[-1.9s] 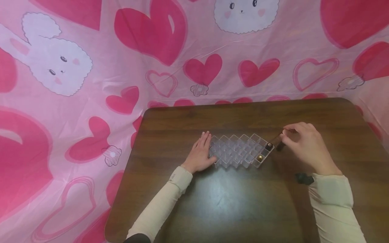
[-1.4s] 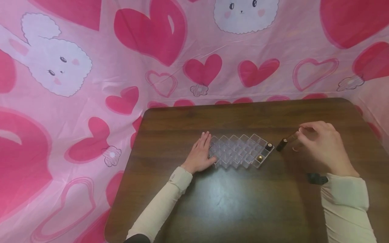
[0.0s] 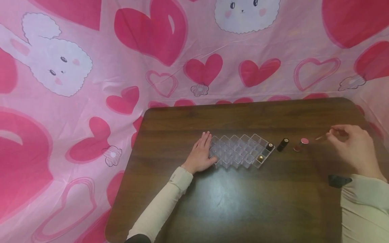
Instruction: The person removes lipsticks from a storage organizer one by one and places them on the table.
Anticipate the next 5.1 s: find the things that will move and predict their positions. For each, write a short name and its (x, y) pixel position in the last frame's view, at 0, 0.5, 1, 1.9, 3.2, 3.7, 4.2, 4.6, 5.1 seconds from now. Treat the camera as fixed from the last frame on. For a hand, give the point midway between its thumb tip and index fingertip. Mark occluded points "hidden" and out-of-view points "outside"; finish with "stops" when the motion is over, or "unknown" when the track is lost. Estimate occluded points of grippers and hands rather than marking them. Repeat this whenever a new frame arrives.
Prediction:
slim lipstick with peach end: (323, 136) (320, 139) (319, 143) stops
right hand: (336, 132) (332, 136) (330, 140) (327, 143) (324, 141) (328, 136) (323, 132) (302, 137) (278, 145)

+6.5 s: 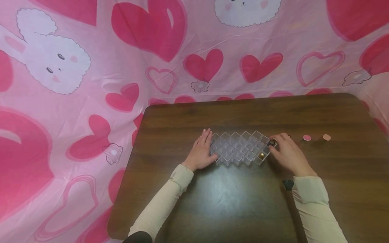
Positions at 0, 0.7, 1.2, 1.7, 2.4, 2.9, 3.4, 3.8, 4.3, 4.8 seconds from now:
black lipstick tube: (271, 144) (271, 143) (272, 143) (272, 143) (273, 142) (274, 142) (275, 141) (275, 141) (277, 140) (280, 139)
right hand: (273, 144) (272, 144) (274, 145) (274, 144) (275, 143) (277, 140) (278, 139) (279, 138) (282, 137) (287, 135)

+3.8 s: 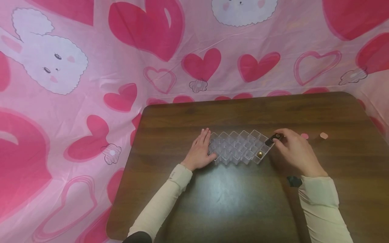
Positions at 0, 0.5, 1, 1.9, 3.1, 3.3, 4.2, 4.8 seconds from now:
black lipstick tube: (273, 140) (274, 138) (278, 138) (282, 139) (290, 144) (289, 146) (289, 154) (288, 156)
right hand: (277, 137) (280, 136) (284, 134) (290, 135) (298, 141) (298, 142) (295, 150) (293, 154)

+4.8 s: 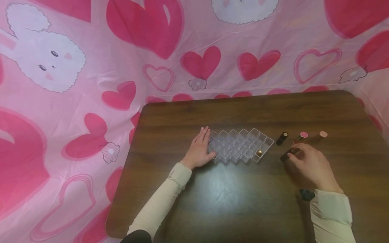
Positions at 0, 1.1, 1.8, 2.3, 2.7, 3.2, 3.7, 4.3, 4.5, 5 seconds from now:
right hand: (293, 152) (291, 154) (291, 151) (293, 147) (293, 145) (283, 146) (266, 152) (260, 154) stops

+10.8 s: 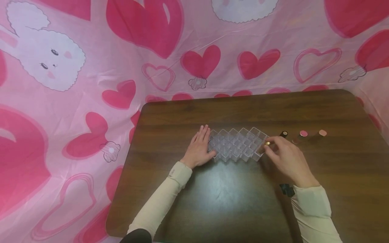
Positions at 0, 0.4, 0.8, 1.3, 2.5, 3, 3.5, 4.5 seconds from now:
gold lipstick tube: (264, 146) (266, 147) (269, 146) (274, 145) (292, 142) (301, 142) (308, 143) (313, 145)
right hand: (267, 146) (270, 146) (273, 145) (279, 143) (298, 140) (307, 139) (316, 141) (320, 143)

